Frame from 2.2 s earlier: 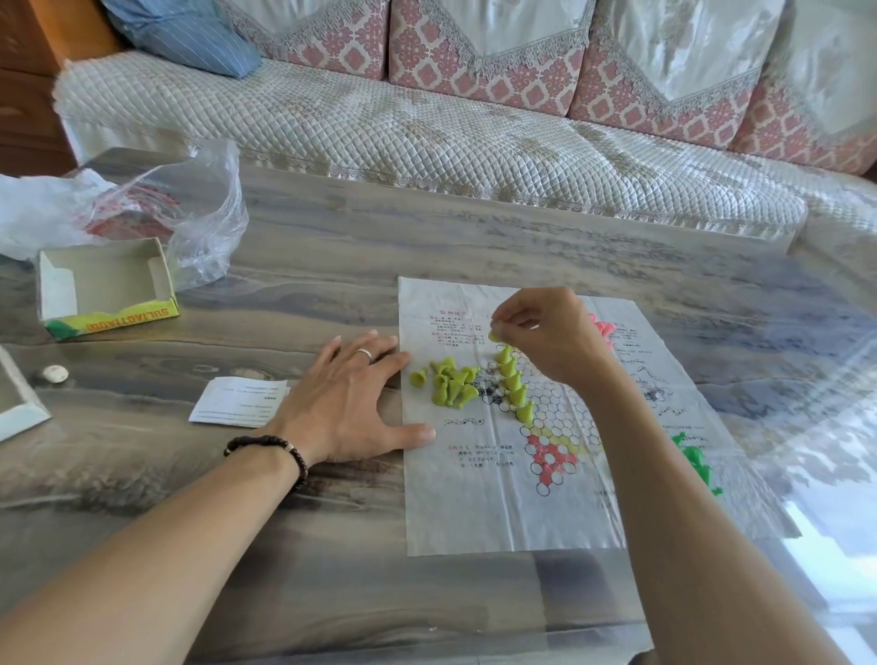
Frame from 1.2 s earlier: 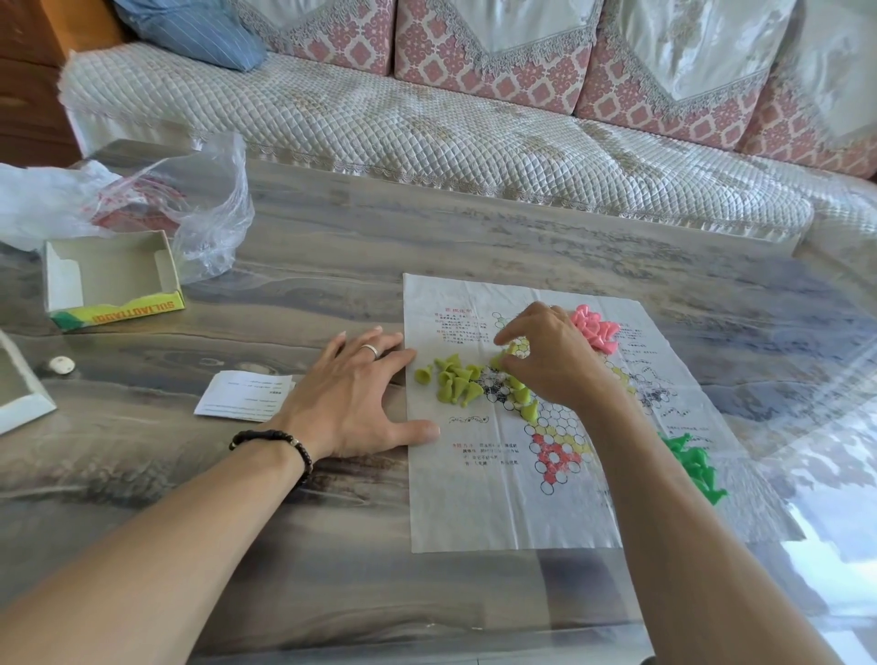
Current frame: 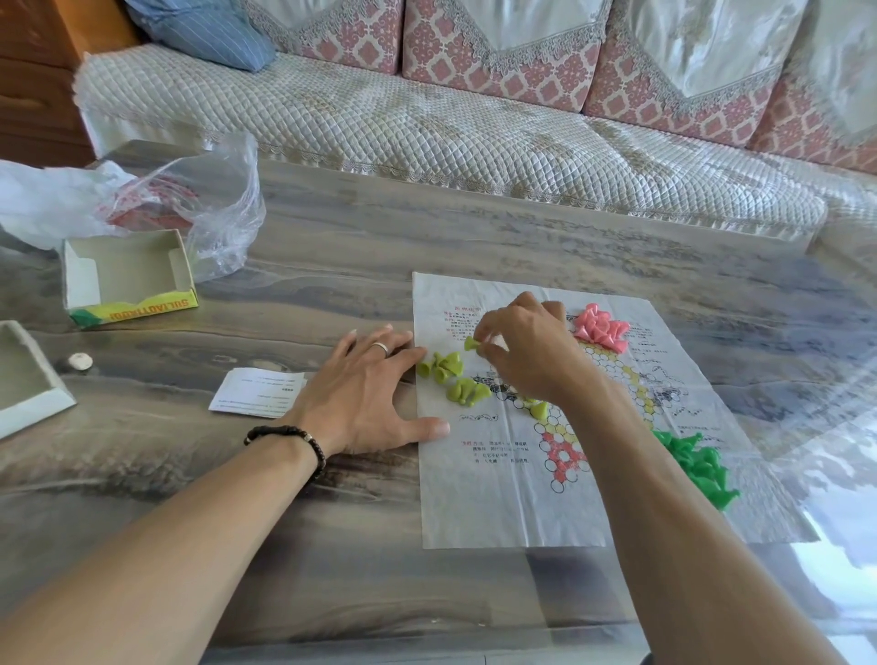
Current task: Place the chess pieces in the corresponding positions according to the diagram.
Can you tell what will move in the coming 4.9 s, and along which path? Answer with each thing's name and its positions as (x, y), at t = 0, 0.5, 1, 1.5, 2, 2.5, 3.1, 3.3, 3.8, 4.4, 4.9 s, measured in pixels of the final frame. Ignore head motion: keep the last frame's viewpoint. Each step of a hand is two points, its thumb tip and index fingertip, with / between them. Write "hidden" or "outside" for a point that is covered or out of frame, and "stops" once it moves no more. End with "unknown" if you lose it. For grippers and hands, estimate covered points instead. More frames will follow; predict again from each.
yellow-green cone piece: (471, 343) (516, 345) (512, 372) hidden hidden hidden hidden hidden hidden hidden hidden
yellow-green cone piece: hidden hidden hidden (476, 389) (479, 356) (515, 336) (516, 379) (516, 384) hidden hidden hidden
yellow-green cone piece: hidden hidden hidden hidden hidden hidden hidden hidden hidden (474, 344) (519, 347)
right hand: (476, 339)/(473, 334) (527, 334)/(514, 337) (511, 358)/(510, 362) (484, 385)/(469, 377) (494, 342)/(470, 345) (515, 331)/(510, 331) (525, 366)/(518, 363) (523, 372)/(516, 371) (488, 344)/(478, 335) (476, 327)/(470, 333) (532, 336)/(510, 326)

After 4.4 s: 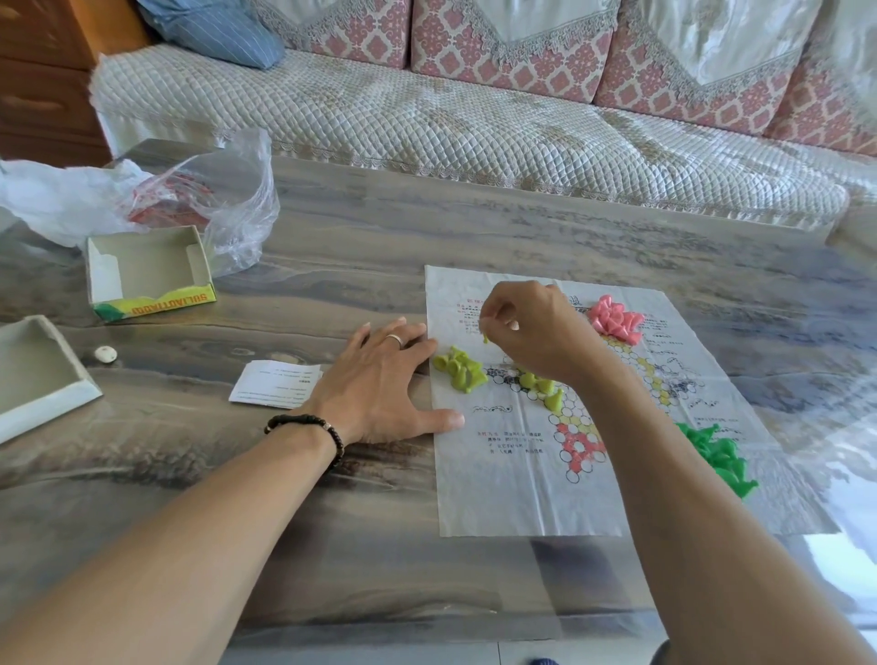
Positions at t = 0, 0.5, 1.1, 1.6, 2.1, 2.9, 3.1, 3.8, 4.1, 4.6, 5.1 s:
yellow-green cone piece: (486, 336) (532, 339) (537, 386) (532, 394) stops
yellow-green cone piece: hidden hidden hidden hidden (473, 373) (519, 337) (514, 350) (512, 353) (510, 354) (508, 357) hidden
yellow-green cone piece: hidden hidden hidden hidden hidden hidden hidden (482, 362) (481, 358) (505, 315) (512, 354)
right hand: (489, 319)/(482, 325) (545, 327)/(523, 317) (552, 373)/(540, 382) (534, 377)/(529, 370) (477, 374)/(454, 369) (524, 321)/(516, 319) (511, 331)/(509, 327) (500, 341)/(506, 327) (465, 360)/(480, 351) (506, 312)/(493, 304) (516, 343)/(514, 339)

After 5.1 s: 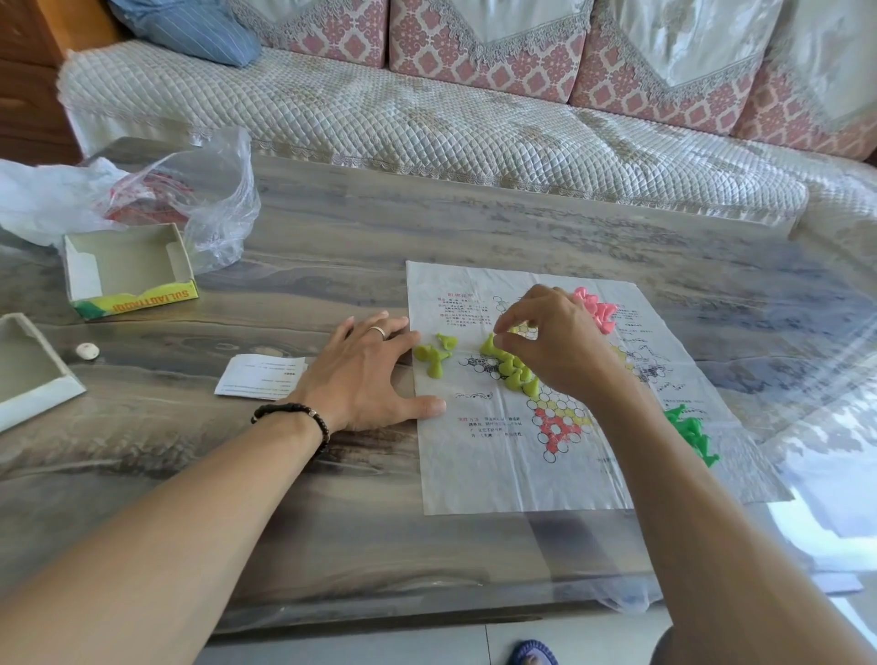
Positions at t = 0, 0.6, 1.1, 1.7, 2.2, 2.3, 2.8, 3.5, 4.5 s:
yellow-green cone piece: (447, 341) (447, 341) (447, 341) (438, 336) (488, 335) (490, 345) (497, 369) hidden (495, 373)
yellow-green cone piece: (434, 369) (434, 369) (434, 369) (434, 369) (434, 369) (434, 369) (434, 369) (434, 369) (475, 350)
right hand: (495, 333)/(494, 328) (484, 346)/(486, 340) (483, 327)/(485, 317) (435, 322)/(420, 321) (494, 323)/(487, 322) (496, 333)/(491, 330) (496, 364)/(492, 357) (450, 346)/(448, 331) (475, 331)/(470, 330)

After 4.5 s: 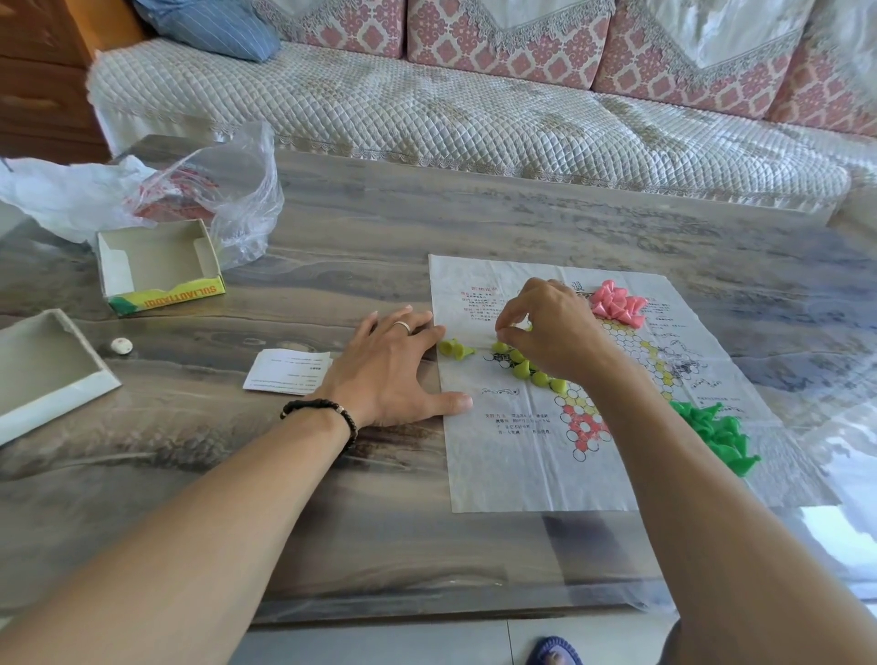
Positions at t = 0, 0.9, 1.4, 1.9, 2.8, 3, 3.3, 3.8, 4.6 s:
yellow-green cone piece: (459, 351) (493, 299) (516, 333) (504, 353) stops
yellow-green cone piece: (445, 348) (445, 348) (445, 348) (445, 348) (458, 337) (486, 284) (494, 329) (491, 352) (492, 354)
right hand: (500, 326)/(495, 325) (488, 300)/(489, 294) (533, 322)/(522, 321) (515, 336)/(509, 342) (451, 332)/(435, 314) (485, 284)/(466, 279) (497, 318)/(490, 318) (496, 335)/(491, 337) (515, 311)/(509, 312)

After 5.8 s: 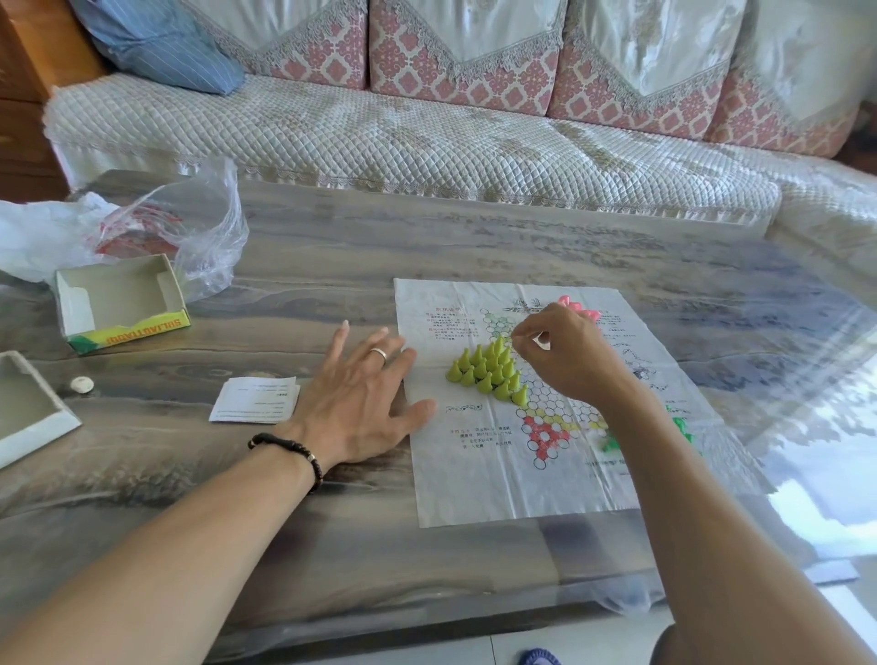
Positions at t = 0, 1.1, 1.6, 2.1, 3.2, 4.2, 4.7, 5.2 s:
dark green cone piece: hidden (623, 435) (612, 402) (588, 422) stops
dark green cone piece: hidden hidden hidden hidden (626, 414) (601, 416) stops
dark green cone piece: hidden hidden hidden hidden hidden hidden (639, 375) (608, 402)
left hand: (435, 398)/(413, 346) (612, 474)/(583, 432) (597, 467)/(558, 437) stops
right hand: (518, 332)/(511, 332) (619, 438)/(593, 418) (601, 401)/(601, 400) (585, 412)/(583, 411) (623, 401)/(618, 401) (622, 399)/(615, 383) (635, 379)/(638, 372) (618, 397)/(606, 391)

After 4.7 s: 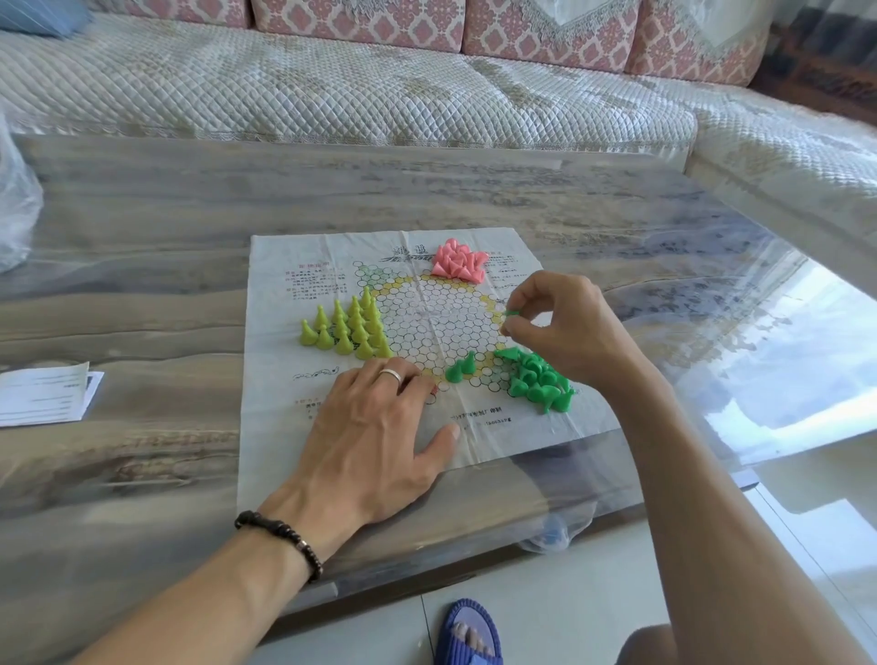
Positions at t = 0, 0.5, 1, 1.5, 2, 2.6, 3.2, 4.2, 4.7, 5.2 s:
dark green cone piece: (511, 314) (486, 349) (480, 354) stops
dark green cone piece: hidden hidden hidden (509, 324) (498, 341) (491, 344) stops
dark green cone piece: hidden hidden hidden hidden hidden hidden (507, 351) (502, 334) stops
dark green cone piece: hidden hidden hidden hidden hidden hidden hidden (518, 356) (531, 321) (512, 347)
left hand: (455, 421)/(425, 391) (454, 422)/(425, 394) (456, 420)/(426, 394) (455, 422)/(426, 395) (455, 421)/(425, 394) (455, 423)/(426, 394) (454, 422)/(427, 394) (457, 435)/(427, 396) stops
right hand: (507, 320)/(508, 312) (495, 342)/(483, 336) (500, 345)/(480, 324) (517, 329)/(503, 326) (502, 329)/(495, 328) (536, 334)/(526, 335) (526, 335)/(505, 334) (507, 330)/(515, 320) (541, 321)/(522, 317) (515, 338)/(512, 337)

